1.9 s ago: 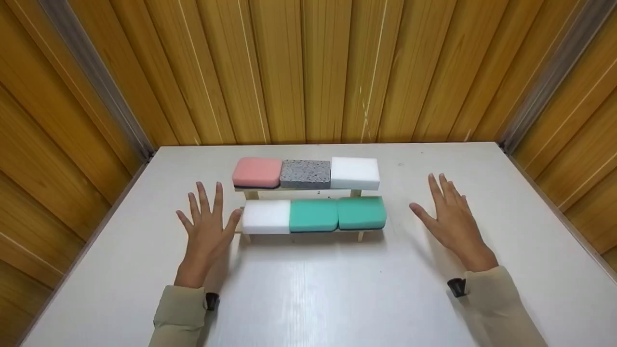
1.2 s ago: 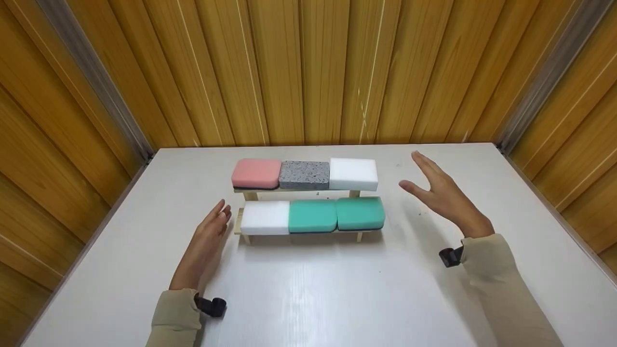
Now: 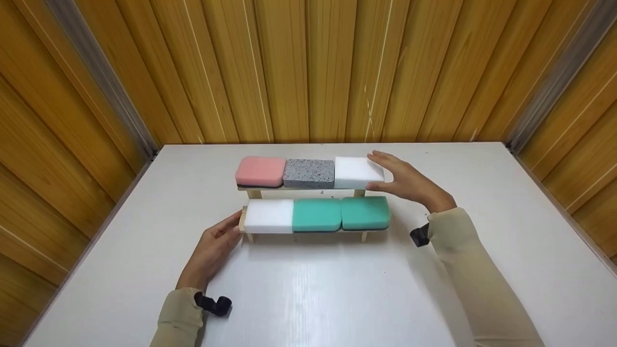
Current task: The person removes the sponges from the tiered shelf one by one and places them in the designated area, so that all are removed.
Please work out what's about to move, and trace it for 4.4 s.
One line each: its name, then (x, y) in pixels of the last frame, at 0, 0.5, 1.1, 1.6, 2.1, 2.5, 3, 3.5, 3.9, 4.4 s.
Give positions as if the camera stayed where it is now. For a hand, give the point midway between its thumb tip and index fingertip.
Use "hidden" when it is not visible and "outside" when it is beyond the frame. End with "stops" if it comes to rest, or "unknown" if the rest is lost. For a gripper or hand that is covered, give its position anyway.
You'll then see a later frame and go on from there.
white rectangular sponge: (359, 173) (360, 172) (367, 172) (380, 171) (392, 171) (402, 170) (409, 179) (408, 188) (406, 193) (407, 196)
right hand: (372, 174) (374, 177) (380, 175) (393, 175) (405, 176) (415, 175) (422, 184) (421, 192) (419, 197) (421, 198)

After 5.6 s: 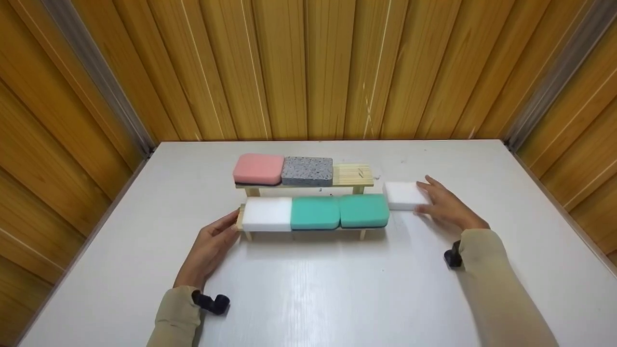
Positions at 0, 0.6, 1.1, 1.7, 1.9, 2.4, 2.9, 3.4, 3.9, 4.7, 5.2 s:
right hand: (420, 198) (423, 189) (419, 176) (404, 165) (398, 162) (380, 162) (361, 162) (344, 166) (331, 170) (323, 174) (326, 175)

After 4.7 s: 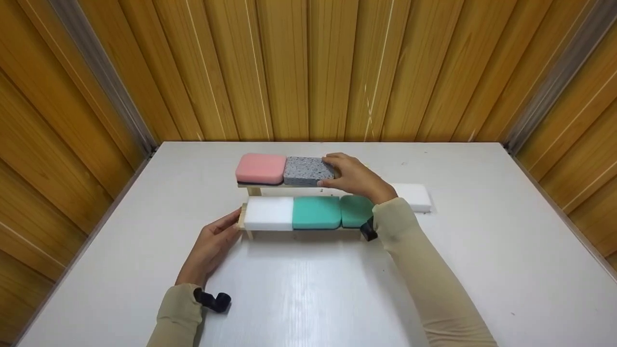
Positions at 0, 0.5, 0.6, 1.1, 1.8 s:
gray speckled sponge: (309, 171) (312, 172) (313, 172) (319, 173) (333, 171)
right hand: (325, 174) (328, 175) (329, 175) (333, 175) (349, 172)

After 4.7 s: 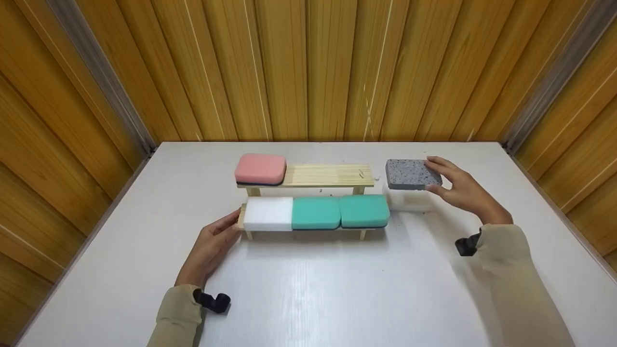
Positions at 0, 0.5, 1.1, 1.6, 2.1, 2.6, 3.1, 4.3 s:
gray speckled sponge: (414, 174) (427, 176) (442, 181) (451, 185) (456, 189) (454, 197) (453, 201) (447, 200)
right hand: (431, 178) (444, 181) (458, 185) (469, 189) (473, 193) (470, 199) stops

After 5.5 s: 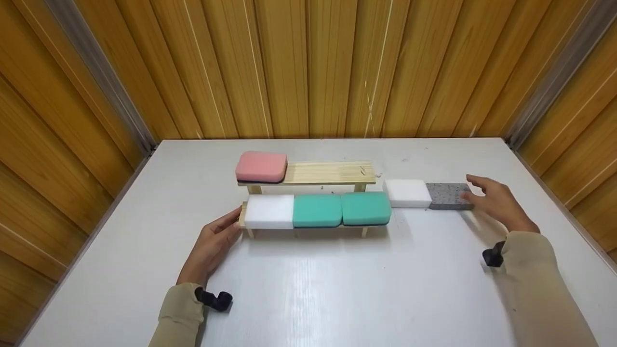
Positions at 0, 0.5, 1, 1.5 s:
right hand: (468, 187) (458, 175) (441, 166) (416, 159)

